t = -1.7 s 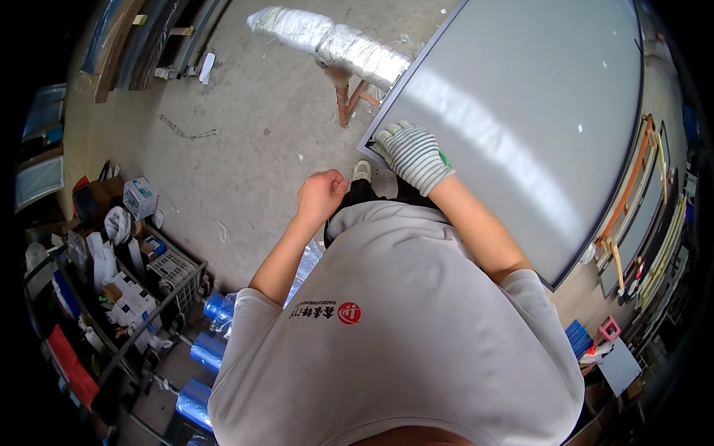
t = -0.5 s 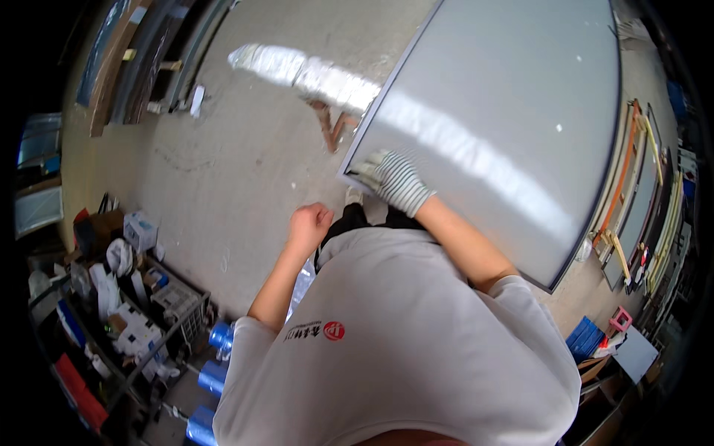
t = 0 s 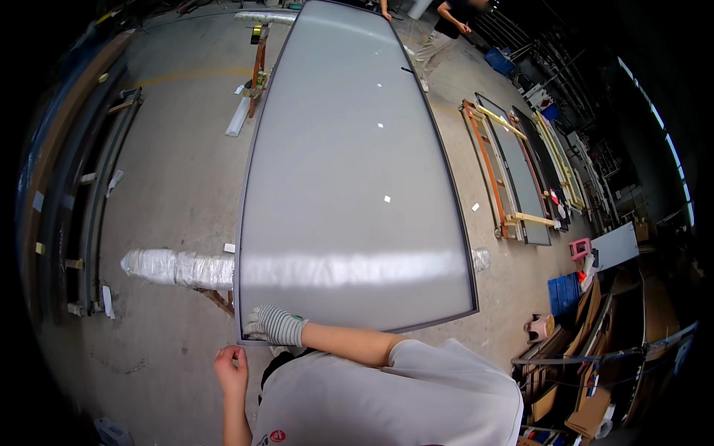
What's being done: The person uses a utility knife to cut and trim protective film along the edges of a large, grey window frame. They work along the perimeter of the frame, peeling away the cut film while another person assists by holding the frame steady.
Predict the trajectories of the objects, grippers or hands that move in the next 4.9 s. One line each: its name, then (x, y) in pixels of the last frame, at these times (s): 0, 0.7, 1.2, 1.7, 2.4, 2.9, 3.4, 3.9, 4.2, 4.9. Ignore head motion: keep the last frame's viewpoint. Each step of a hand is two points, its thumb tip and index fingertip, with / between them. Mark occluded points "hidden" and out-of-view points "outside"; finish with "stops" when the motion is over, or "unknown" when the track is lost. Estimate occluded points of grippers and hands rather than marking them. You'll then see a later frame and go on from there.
small metal utility knife with green cord: (250, 333) (255, 336) (249, 333) (279, 318) (275, 319) (250, 333) (253, 325) (249, 330) (251, 343) (252, 330)
left hand: (241, 351)/(240, 353) (240, 355)/(239, 356) (238, 346)/(236, 345) (255, 337)/(242, 317) (254, 343)/(243, 335) (236, 344)/(230, 343) (228, 352)/(225, 353) (234, 354)/(231, 352) (247, 350)/(246, 356) (237, 358)/(243, 365)
right hand: (253, 336)/(249, 332) (262, 337)/(255, 333) (254, 332)/(253, 328) (284, 321)/(281, 315) (278, 323)/(277, 316) (255, 335)/(256, 328) (256, 325)/(256, 320) (252, 332)/(251, 327) (254, 349)/(252, 344) (262, 331)/(252, 327)

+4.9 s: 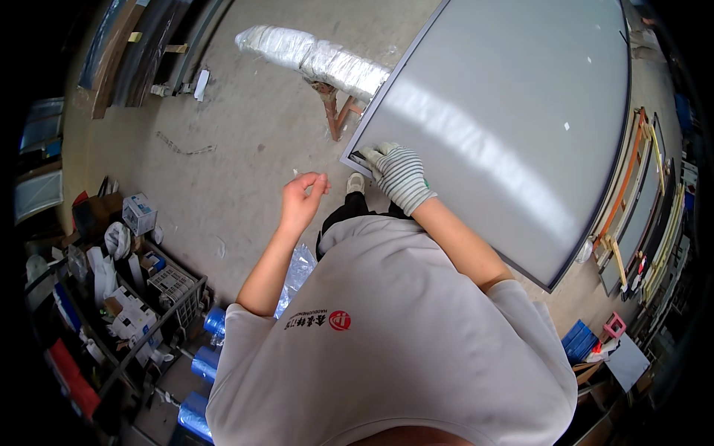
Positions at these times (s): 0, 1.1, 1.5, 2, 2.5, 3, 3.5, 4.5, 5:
small metal utility knife with green cord: (361, 156) (361, 160) (360, 160) (360, 159) (365, 152) (385, 151) (387, 166) (373, 148) hidden
left hand: (324, 177)/(326, 187) (337, 173)/(335, 180) (336, 171)/(334, 177) (334, 174)/(331, 181) (336, 174)/(333, 182) (348, 151)/(335, 158) (329, 155)/(326, 147) (384, 188)/(380, 184) (387, 187)/(388, 184)
right hand: (373, 163)/(364, 153) (370, 162)/(370, 158) (375, 165)/(370, 160) (375, 167)/(370, 161) (371, 154)/(370, 152) (391, 154)/(388, 148) (385, 166)/(385, 162) (349, 176)/(341, 165) (349, 179)/(342, 173)

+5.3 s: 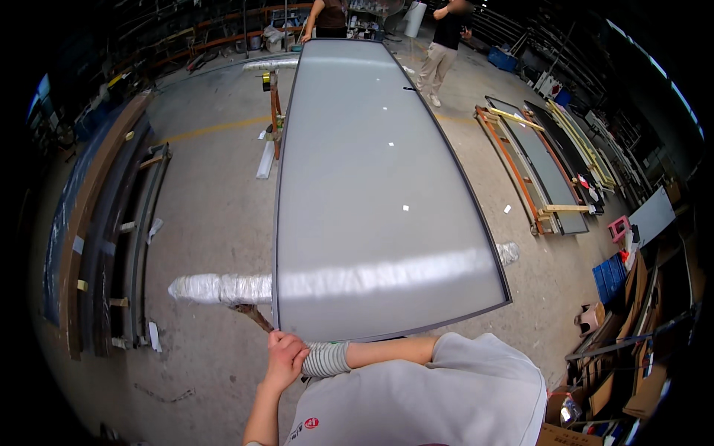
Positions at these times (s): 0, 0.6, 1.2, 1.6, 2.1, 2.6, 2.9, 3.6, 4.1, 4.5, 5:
small metal utility knife with green cord: hidden hidden hidden hidden (321, 333) (295, 344) (291, 342) (290, 342) (292, 338) (291, 318) (290, 331)
left hand: (308, 352)/(304, 351) (310, 352)/(311, 347) (307, 353)/(303, 352) (298, 350)/(295, 347) (286, 355)/(276, 344) (296, 359)/(275, 344) (301, 361)/(274, 342) unknown
right hand: (300, 364)/(299, 363) (294, 358)/(293, 361) (295, 364)/(296, 365) (297, 359)/(297, 357) (326, 331)/(322, 329) (309, 342)/(305, 338) (304, 339)/(301, 337) (299, 339)/(298, 336) (297, 336)/(300, 332) (295, 322)/(294, 318) (297, 332)/(295, 330)

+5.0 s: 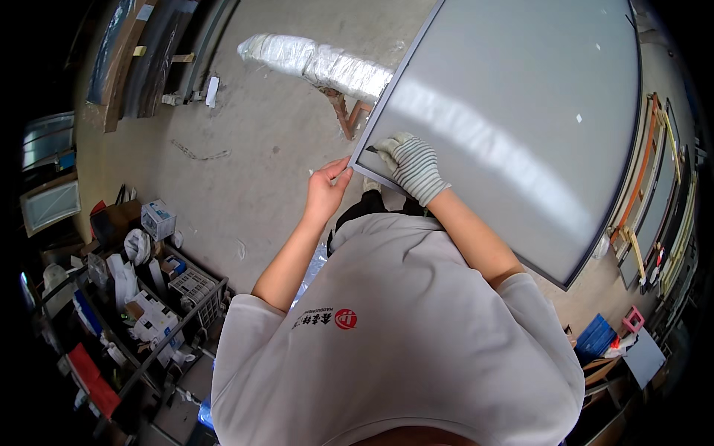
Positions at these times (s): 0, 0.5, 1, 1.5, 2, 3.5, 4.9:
small metal utility knife with green cord: (375, 149) (370, 163) (369, 157) (370, 156) (375, 160) (433, 199) (541, 297)
left hand: (351, 170)/(351, 158) (348, 167)/(350, 159) (349, 167)/(351, 160) (350, 166)/(351, 159) (351, 164)/(351, 157) (384, 184)/(386, 180) (527, 282)/(534, 280)
right hand: (382, 156)/(381, 151) (378, 164)/(377, 159) (378, 157)/(375, 154) (377, 157)/(375, 152) (380, 163)/(379, 157) (442, 190)/(439, 190) (540, 297)/(539, 295)

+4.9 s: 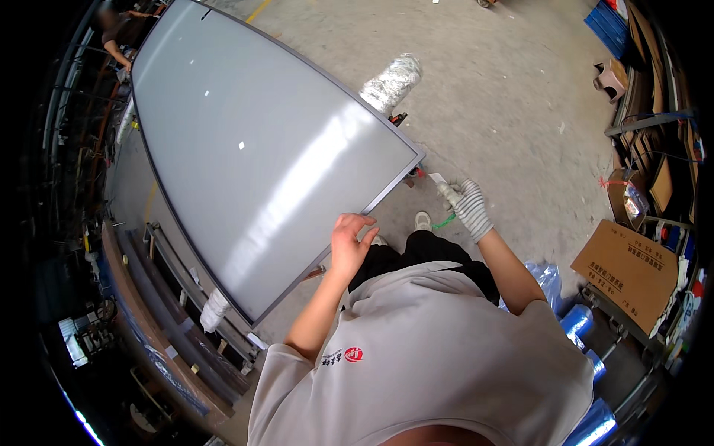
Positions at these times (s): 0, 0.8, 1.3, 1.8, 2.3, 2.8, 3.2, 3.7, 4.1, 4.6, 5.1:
small metal utility knife with green cord: (441, 184) (458, 173) (432, 167) (441, 169) (432, 164) (432, 168) (432, 167) (433, 166) (441, 163) (432, 160) (430, 160)
left hand: (376, 230)/(371, 224) (421, 160)/(415, 157) (407, 157)/(403, 153) (420, 164)/(417, 157) (408, 154)/(404, 150) (406, 157)/(403, 152) (406, 158)/(402, 153) (404, 160)/(401, 155) (417, 161)/(414, 153) (421, 163)/(417, 160) (420, 166)/(417, 161)
right hand: (439, 187)/(438, 187) (458, 176)/(458, 180) (436, 177)/(433, 165) (447, 178)/(446, 167) (437, 176)/(435, 164) (439, 175)/(435, 163) (440, 173)/(434, 162) (441, 172)/(436, 162) (446, 164)/(444, 161) (441, 163)/(438, 158) (441, 162)/(436, 158)

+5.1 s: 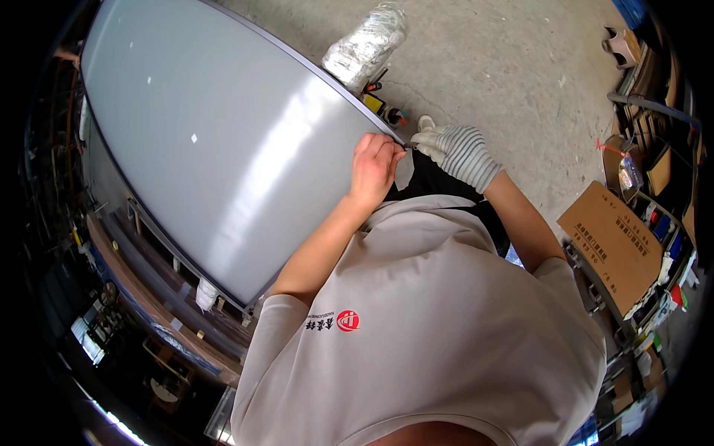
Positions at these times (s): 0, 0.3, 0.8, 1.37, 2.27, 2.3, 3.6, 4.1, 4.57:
small metal utility knife with green cord: (414, 144) (415, 144) (416, 145) (419, 145) (434, 142) (435, 143) (421, 142) stops
left hand: (402, 154)/(398, 151) (402, 153)/(397, 150) (401, 153)/(398, 150) (402, 153)/(398, 150) (405, 154)/(403, 146) (406, 154)/(403, 146) (368, 162)/(365, 164) stops
right hand: (427, 148)/(422, 141) (428, 150)/(421, 141) (428, 151)/(423, 142) (429, 148)/(426, 141) (444, 149)/(442, 143) (445, 149)/(442, 143) (431, 147)/(431, 141) stops

